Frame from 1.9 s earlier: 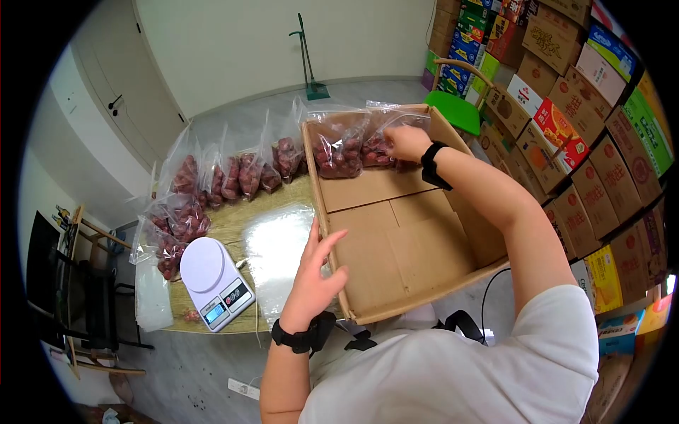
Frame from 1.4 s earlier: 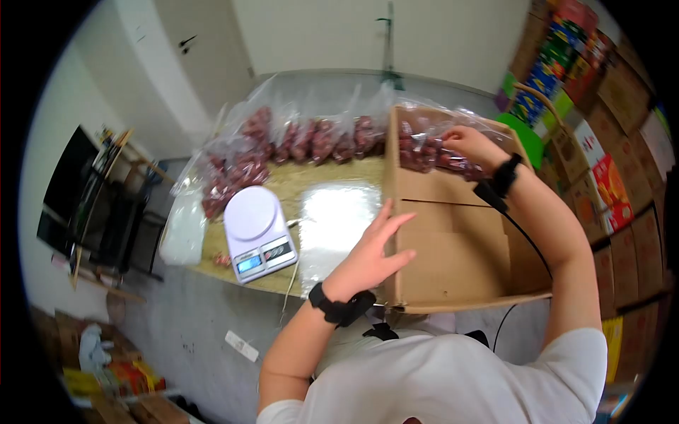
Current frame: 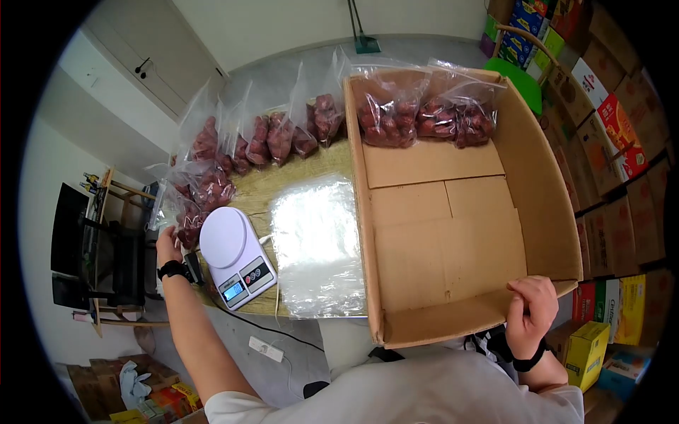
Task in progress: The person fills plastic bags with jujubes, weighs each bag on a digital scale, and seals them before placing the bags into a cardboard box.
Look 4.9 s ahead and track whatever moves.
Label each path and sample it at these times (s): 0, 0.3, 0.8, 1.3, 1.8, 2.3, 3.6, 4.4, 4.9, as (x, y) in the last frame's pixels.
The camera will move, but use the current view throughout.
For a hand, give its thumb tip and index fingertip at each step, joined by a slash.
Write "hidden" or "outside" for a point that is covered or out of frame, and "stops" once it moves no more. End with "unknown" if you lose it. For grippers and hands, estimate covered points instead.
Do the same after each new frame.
clear bag of jujubes: (186, 225) (180, 220) (151, 276) (195, 203) (100, 107) (454, 154) (387, 133) stops
clear bag of jujubes: (213, 188) (213, 188) (213, 188) (213, 188) (213, 188) (213, 188) (208, 186) (258, 126) (462, 122)
left hand: (169, 224)/(172, 221) (157, 224)/(160, 218) (120, 281)/(119, 259) (154, 266)/(154, 213) (97, 214)/(123, 140) (277, 242)/(323, 168) (178, 180)/(184, 168) (175, 117)/(190, 83) (210, 155)/(225, 140)
right hand: (519, 293)/(516, 284) (518, 295)/(513, 285) (514, 299)/(511, 295) (513, 304)/(504, 292) (506, 289)/(500, 279) (519, 87)/(499, 119) (393, 170)/(392, 172) (242, 119)/(255, 54) (479, 99)/(473, 107)

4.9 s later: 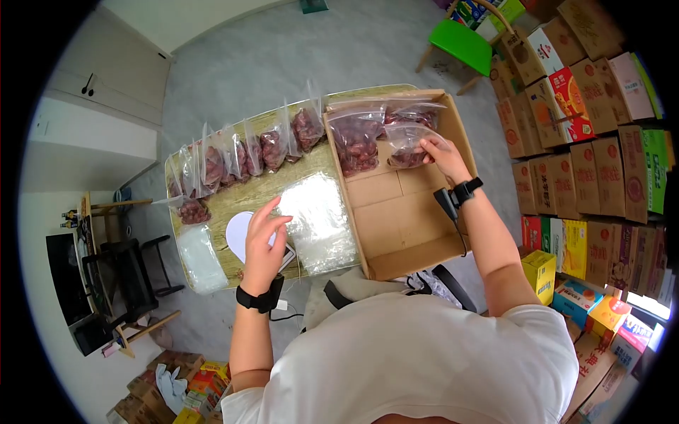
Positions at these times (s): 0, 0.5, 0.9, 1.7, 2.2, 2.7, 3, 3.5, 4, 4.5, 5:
clear bag of jujubes: (408, 149) (383, 144) (389, 140) stops
clear bag of jujubes: (192, 210) (193, 210) (191, 214) (332, 215) (440, 153) (426, 141) (422, 140) (430, 144) stops
clear bag of jujubes: hidden hidden hidden hidden hidden (281, 143) (281, 143) (284, 147) (360, 198) (382, 194) (385, 181)
left hand: (282, 226)/(289, 217) (194, 204)/(177, 193) (170, 205)/(167, 202) (272, 233)/(281, 226) (265, 225)/(271, 214) (278, 197)/(281, 188) (297, 158)/(299, 141) (273, 147)/(271, 141) (331, 211)/(353, 198) (326, 186)/(327, 173) (290, 216)/(291, 205)
right hand: (421, 139)/(417, 142) (396, 136)/(405, 122) (430, 160)/(433, 152) (336, 220)/(331, 200) (449, 143)/(444, 148) (425, 131)/(434, 122) (427, 153)/(434, 144) (401, 172)/(398, 162) (375, 196)/(387, 154) (387, 176)/(386, 173) (402, 160)/(393, 163)

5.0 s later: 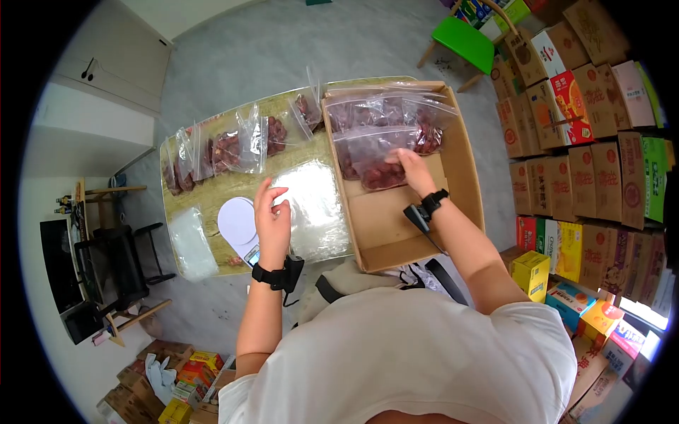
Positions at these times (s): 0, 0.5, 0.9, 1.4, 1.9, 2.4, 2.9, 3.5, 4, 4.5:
clear bag of jujubes: (382, 169) (402, 154) (390, 161) (391, 151) stops
clear bag of jujubes: (246, 148) (246, 148) (246, 148) (239, 149) (377, 236) (439, 169) (428, 159) (422, 154) stops
clear bag of jujubes: hidden hidden hidden (220, 151) (220, 151) (220, 151) (220, 151) (224, 163) (363, 216) (380, 185)
left hand: (283, 200)/(285, 188) (286, 196)/(285, 184) (275, 183)/(269, 165) (239, 169)/(232, 153) (331, 222)/(345, 212) (298, 209)/(307, 199) (270, 177)/(268, 162) (220, 161)/(216, 148) (330, 237)/(347, 224) (258, 186)/(261, 173)
right hand: (399, 148)/(390, 152) (419, 133)/(411, 139) (415, 145)/(421, 140) (398, 180)/(396, 174) (378, 211)/(371, 182) (448, 152)/(443, 152) (443, 149)/(449, 141) (421, 166)/(418, 159) (379, 200)/(369, 171) (398, 173)/(397, 173)

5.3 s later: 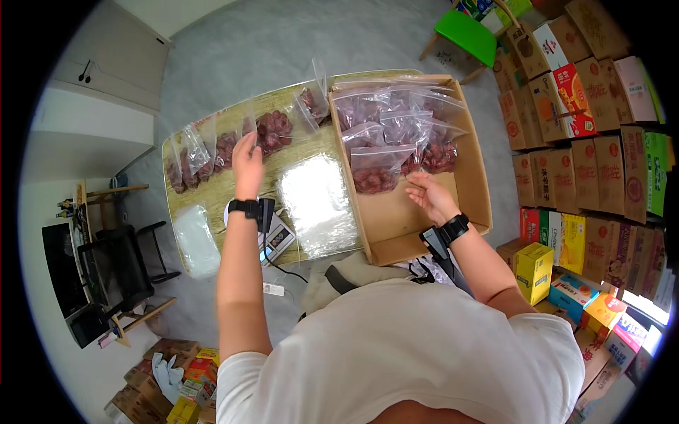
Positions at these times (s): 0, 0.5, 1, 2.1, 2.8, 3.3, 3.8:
clear bag of jujubes: (254, 135) (379, 213) (440, 173) (411, 167) stops
clear bag of jujubes: (224, 149) (224, 149) (224, 149) (224, 151) (433, 186) (446, 172) (443, 170)
left hand: (257, 145)/(254, 131) (339, 249)/(351, 225) (285, 187)/(284, 165) (233, 161)/(227, 148) (316, 213)/(322, 184) (270, 198)/(275, 179) (236, 174)/(229, 162)
right hand: (416, 177)/(413, 172) (391, 203)/(387, 168) (459, 162)/(453, 167) (444, 155)/(442, 146) (455, 178)/(447, 181) (458, 157)/(453, 161) (455, 160)/(459, 152)

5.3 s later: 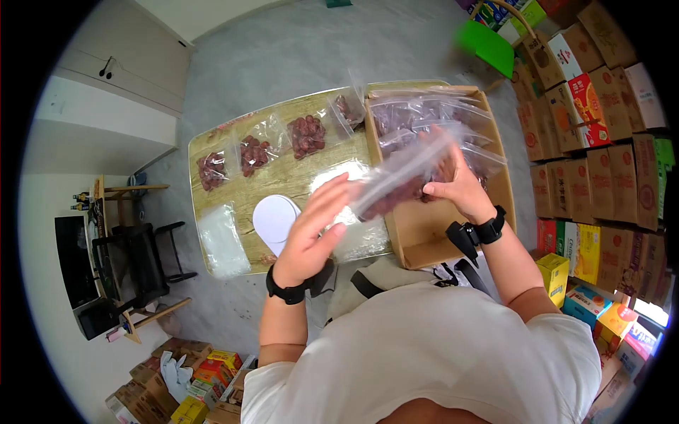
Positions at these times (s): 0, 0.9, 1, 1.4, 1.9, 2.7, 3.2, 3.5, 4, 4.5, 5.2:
clear bag of jujubes: (398, 188) (415, 204) stops
clear bag of jujubes: (307, 136) (307, 136) (307, 136) (306, 134) (360, 167) (496, 202) (454, 202) stops
clear bag of jujubes: (345, 111) (345, 111) (345, 111) (345, 111) (345, 111) (345, 111) (345, 111) (345, 111) (346, 115) (442, 164) (495, 208)
left hand: (346, 223)/(360, 190) (325, 164)/(326, 150) (339, 161)/(342, 144) (335, 152)/(326, 133) (346, 180)/(348, 144) (378, 201)/(386, 177) (342, 184)/(345, 164) (372, 124)/(367, 104) (342, 106)/(343, 102) (410, 154)/(418, 141) (441, 188)/(449, 184)
right hand: (424, 171)/(426, 136) (420, 184)/(418, 180) (430, 188)/(430, 180) (477, 199)/(475, 192) (456, 186)/(453, 162) (506, 189)/(495, 199) (478, 190)/(477, 187) (483, 197)/(480, 192) (488, 199)/(486, 193) (472, 173)/(478, 146) (503, 190)/(500, 196)

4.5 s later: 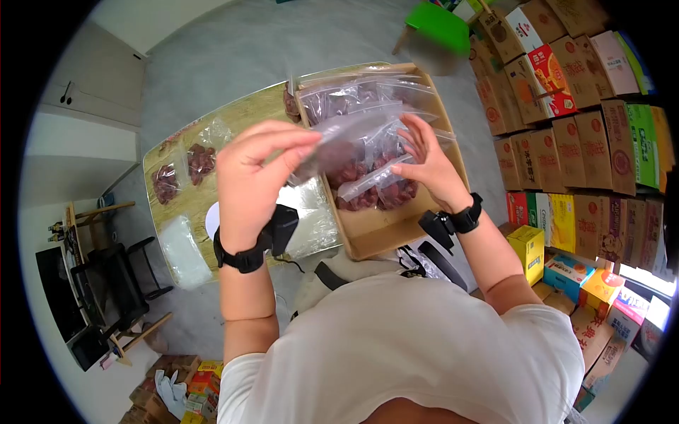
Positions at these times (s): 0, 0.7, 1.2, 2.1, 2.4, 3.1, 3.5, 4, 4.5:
clear bag of jujubes: (339, 148) (441, 186) (431, 187) (426, 169) (423, 164) stops
clear bag of jujubes: (292, 103) (292, 103) (292, 103) (292, 103) (292, 96) (329, 165) (399, 193) (368, 220) (366, 221)
left hand: (300, 143)/(307, 128) (361, 173)/(371, 167) (333, 180)/(343, 173) (290, 144)/(285, 125) (301, 87)/(300, 85) (291, 177)/(306, 159) (241, 180)/(249, 168) (202, 176)/(200, 164) (233, 165)/(229, 163)
right hand: (399, 152)/(406, 122) (451, 166)/(448, 173) (448, 169)/(454, 162) (416, 185)/(412, 178) (446, 177)/(447, 170) (368, 163)/(378, 119) (408, 188)/(402, 189) (385, 203)/(387, 189) (417, 201)/(413, 196)

